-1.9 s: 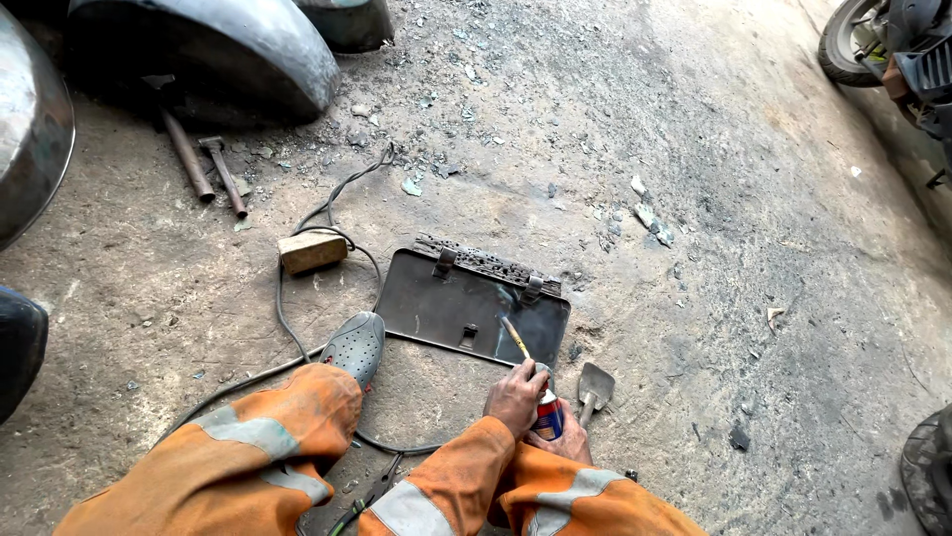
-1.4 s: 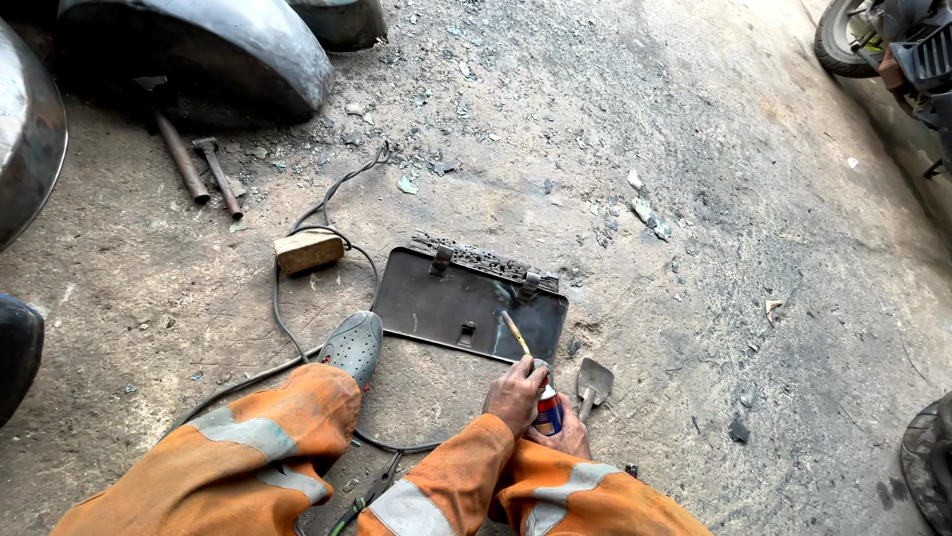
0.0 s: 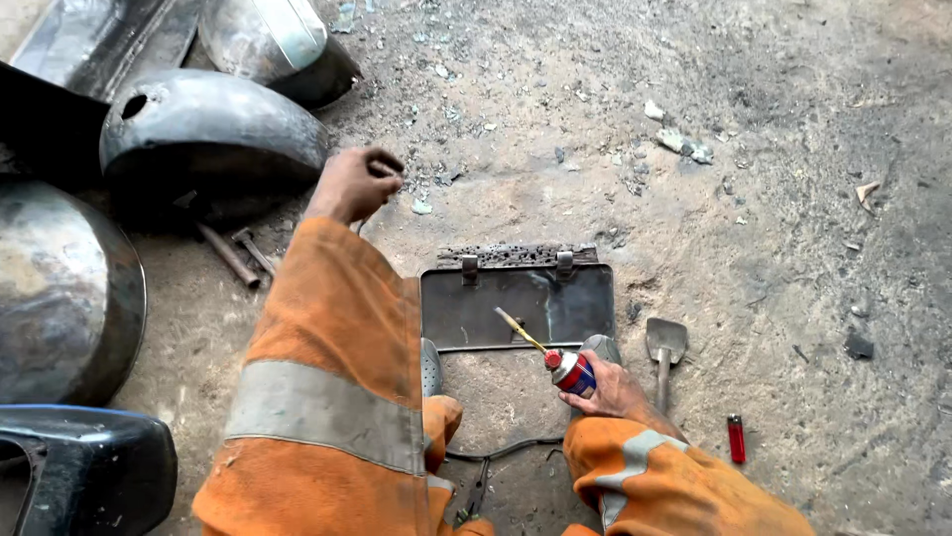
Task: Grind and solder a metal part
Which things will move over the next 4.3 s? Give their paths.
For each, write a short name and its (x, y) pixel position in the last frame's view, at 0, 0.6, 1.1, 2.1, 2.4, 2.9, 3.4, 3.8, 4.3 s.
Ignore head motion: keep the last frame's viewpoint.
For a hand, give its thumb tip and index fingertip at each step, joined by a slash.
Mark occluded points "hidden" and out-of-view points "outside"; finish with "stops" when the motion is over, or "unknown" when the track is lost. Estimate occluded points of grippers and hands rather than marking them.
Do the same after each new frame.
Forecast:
red and blue gas canister torch with brass nozzle: (570, 371) (567, 369) (570, 367) (573, 362) (568, 367) (597, 366) (603, 371) (589, 379) (596, 373)
left hand: (397, 187)/(403, 171) (330, 258)/(330, 246) (329, 254)/(324, 244) (365, 243)/(361, 227) (355, 236)/(353, 228) (361, 235)/(360, 224) (359, 235)/(359, 223) (355, 235)/(361, 226) (363, 228)/(366, 221)
right hand: (565, 396)/(580, 360) (558, 392)/(574, 354) (562, 392)/(579, 358) (562, 389)/(580, 359) (561, 396)/(577, 361) (583, 391)/(605, 365) (595, 399)/(616, 370) (575, 407)/(596, 368) (585, 400)/(605, 371)

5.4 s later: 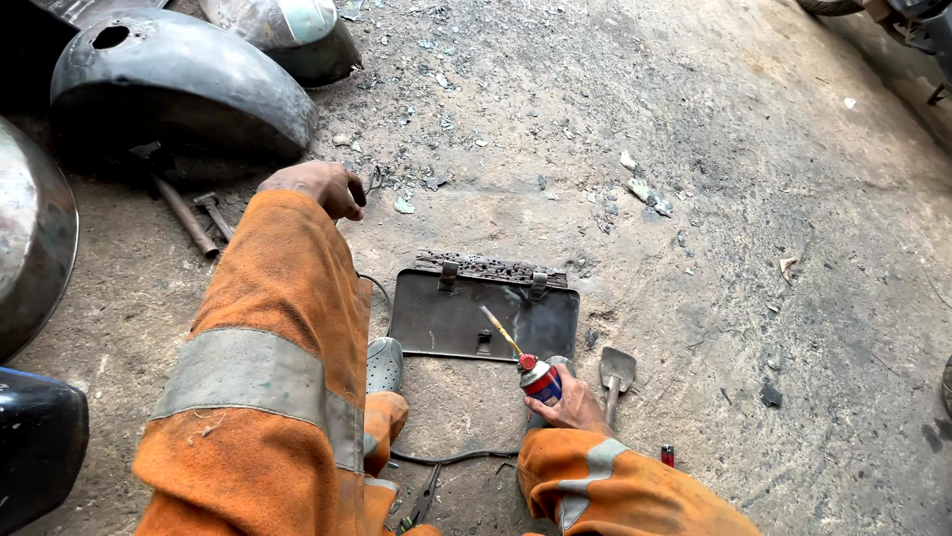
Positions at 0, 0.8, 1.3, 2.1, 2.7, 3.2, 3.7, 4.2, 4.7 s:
red and blue gas canister torch with brass nozzle: (538, 378) (561, 376) (550, 382) (534, 376) (518, 381) stops
left hand: (359, 211)/(366, 203) (362, 212)/(364, 204) (361, 210)/(363, 204) (350, 219)/(354, 211) (351, 224)/(355, 215) (344, 223)/(349, 217) (349, 227)/(354, 217) stops
right hand: (550, 417)/(568, 389) (566, 420)/(585, 395) (551, 412)/(572, 387) (520, 397)/(543, 370) (506, 406)/(526, 375) (501, 401)/(522, 371) stops

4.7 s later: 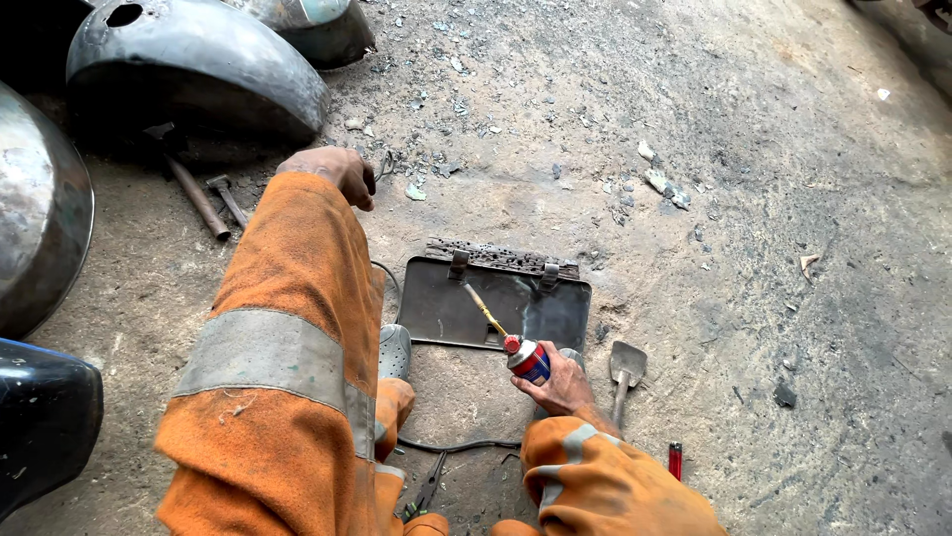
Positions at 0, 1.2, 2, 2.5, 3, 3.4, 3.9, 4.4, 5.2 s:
red and blue gas canister torch with brass nozzle: (527, 359) (539, 367) (546, 363) (546, 360) (541, 365) (541, 364) (538, 358) stops
right hand: (514, 383)/(535, 350) (524, 391)/(540, 359) (531, 386)/(551, 361) (532, 384)/(552, 361) (526, 388)/(547, 361) (528, 387)/(549, 360) (524, 380)/(547, 353) stops

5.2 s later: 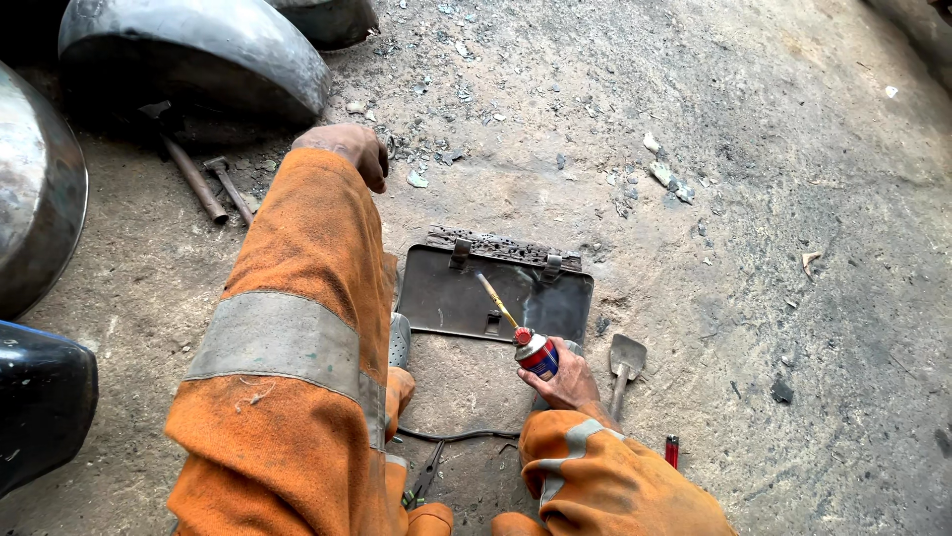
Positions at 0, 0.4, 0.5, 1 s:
left hand: (382, 190)/(385, 178) (405, 185)/(405, 174) stops

